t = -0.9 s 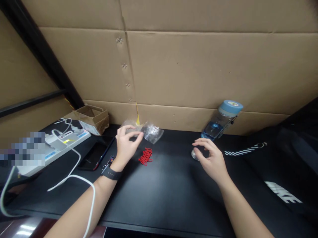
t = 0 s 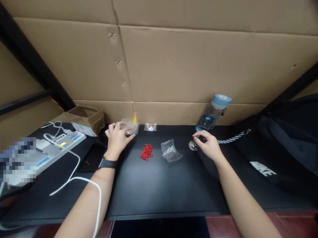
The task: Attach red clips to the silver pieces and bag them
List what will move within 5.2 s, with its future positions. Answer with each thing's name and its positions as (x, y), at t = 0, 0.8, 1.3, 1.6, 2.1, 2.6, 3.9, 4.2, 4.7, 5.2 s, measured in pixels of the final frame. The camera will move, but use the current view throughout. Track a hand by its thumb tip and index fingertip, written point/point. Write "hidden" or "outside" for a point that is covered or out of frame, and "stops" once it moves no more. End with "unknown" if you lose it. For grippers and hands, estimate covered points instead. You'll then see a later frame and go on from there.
round silver disc: (193, 145) (193, 145) (193, 145) (194, 145) (194, 145) (195, 140) (166, 149) stops
small red clip: hidden hidden hidden hidden hidden (148, 140) (163, 148) stops
left hand: (134, 135)/(132, 131) (133, 130)/(132, 131) (138, 133)/(133, 134) (142, 134)/(143, 129) (146, 145)/(151, 146) (147, 141)/(146, 142) (164, 148)/(165, 149) stops
right hand: (195, 138)/(194, 137) (195, 140)/(192, 139) (195, 139)/(193, 139) (196, 149)/(191, 139) (196, 150)/(192, 144) (194, 145)/(192, 137) (169, 159)/(169, 144) (169, 159)/(169, 144) (165, 158)/(169, 143) (165, 157)/(171, 145)

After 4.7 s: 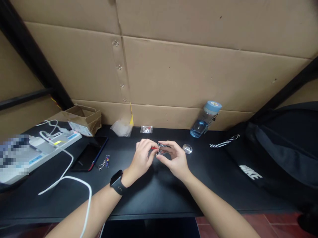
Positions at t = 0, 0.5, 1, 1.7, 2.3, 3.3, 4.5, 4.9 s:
round silver disc: (160, 149) (161, 149) (159, 150) (159, 151) (159, 150) (157, 149) (178, 143) (178, 143)
small red clip: (155, 149) (157, 148) (155, 150) (157, 150) (155, 152) (163, 150) (179, 143) (179, 143)
left hand: (157, 148)/(158, 150) (159, 149)/(159, 150) (156, 151)/(157, 152) (157, 150)/(157, 151) (159, 158)/(160, 144) (160, 156)/(159, 144) (144, 147)/(144, 148) (144, 146)/(145, 147)
right hand: (158, 157)/(163, 144) (159, 157)/(164, 146) (157, 158)/(162, 148) (161, 151)/(159, 149) (163, 152)/(162, 153) (163, 150)/(162, 149) (184, 147)/(183, 139) (187, 153)/(183, 144)

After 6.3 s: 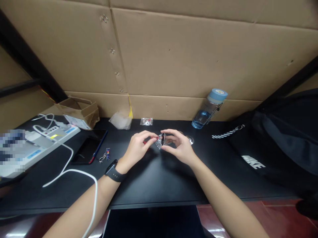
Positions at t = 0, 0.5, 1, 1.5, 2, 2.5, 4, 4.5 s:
round silver disc: (163, 139) (160, 142) (159, 142) (162, 141) (161, 142) (162, 142) (160, 142) (190, 126)
small red clip: (156, 138) (159, 142) (157, 142) (158, 143) (158, 144) (159, 145) (165, 141) (193, 125)
left hand: (156, 139)/(158, 138) (159, 142)/(159, 143) (159, 142)/(159, 143) (159, 142)/(159, 144) (159, 142)/(159, 144) (165, 152)/(165, 136) (163, 148)/(162, 137) (158, 143)/(161, 136)
right hand: (163, 148)/(163, 132) (160, 152)/(162, 134) (160, 153)/(163, 136) (160, 148)/(163, 145) (164, 144)/(162, 147) (166, 145)/(164, 146) (169, 140)/(166, 142) (193, 126)/(192, 128)

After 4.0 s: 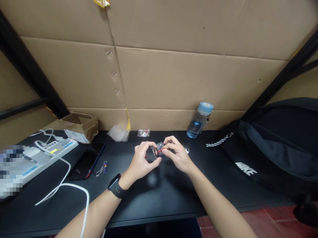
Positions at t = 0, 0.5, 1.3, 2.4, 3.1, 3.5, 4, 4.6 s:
round silver disc: (175, 144) (175, 144) hidden (175, 144) (174, 144) (174, 144) (174, 144) (167, 144)
round silver disc: (156, 151) (184, 136) (158, 157) (160, 176) (158, 175) (157, 175) (155, 178) (153, 158)
small red clip: (160, 151) (186, 135) (158, 153) (160, 173) hidden hidden (155, 175) (150, 156)
left hand: (159, 158)/(157, 147) (154, 154)/(157, 146) (156, 154)/(159, 153) (161, 174)/(162, 175) (162, 174)/(162, 176) (160, 172)/(160, 174) (157, 179)/(157, 178) (151, 155)/(151, 157)
right hand: (164, 149)/(162, 152) (187, 135)/(186, 138) (161, 153)/(159, 154) (176, 146)/(176, 145) (176, 143)/(176, 144) (176, 143)/(176, 144) (177, 142)/(177, 144) (171, 142)/(170, 143)

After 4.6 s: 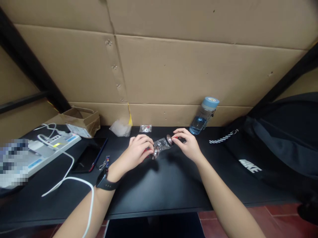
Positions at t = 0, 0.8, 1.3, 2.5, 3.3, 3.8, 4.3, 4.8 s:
round silver disc: (169, 139) (160, 145) (159, 146) (175, 137) (176, 151) (174, 153) (172, 153) (167, 152)
round silver disc: (156, 153) (158, 146) (157, 146) (173, 137) (175, 152) (173, 154) (171, 154) (166, 152)
small red clip: (172, 139) (165, 145) (163, 145) (178, 137) (178, 151) hidden hidden hidden
small red clip: (153, 151) (154, 145) (154, 146) (170, 137) hidden hidden hidden hidden
left hand: (153, 151)/(153, 152) (154, 144)/(155, 145) (155, 145)/(155, 146) (160, 158)/(163, 152) (166, 166)/(171, 157) stops
right hand: (174, 138)/(172, 139) (163, 145)/(162, 144) (162, 146)/(162, 144) (173, 143)/(170, 132) (179, 157)/(173, 152) (174, 155)/(173, 156) (175, 156)/(170, 154) (171, 154)/(167, 153)

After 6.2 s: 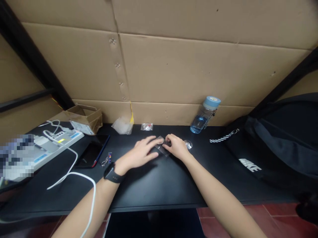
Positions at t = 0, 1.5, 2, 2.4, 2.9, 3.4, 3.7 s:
round silver disc: hidden (160, 141) (159, 142) (160, 141) (161, 149) stops
round silver disc: hidden (159, 142) (158, 142) (159, 142) (160, 149) stops
left hand: (155, 152)/(161, 141) (140, 142)/(141, 137) (155, 150)/(154, 148) (154, 145)/(153, 148) (158, 150)/(160, 147) (157, 149)/(160, 140) (158, 149)/(158, 147)
right hand: (164, 145)/(167, 142) (168, 145)/(166, 143) (164, 147)/(163, 146) (167, 144)/(167, 147) (170, 149)/(162, 146) (166, 146)/(163, 144) (162, 154)/(161, 148)

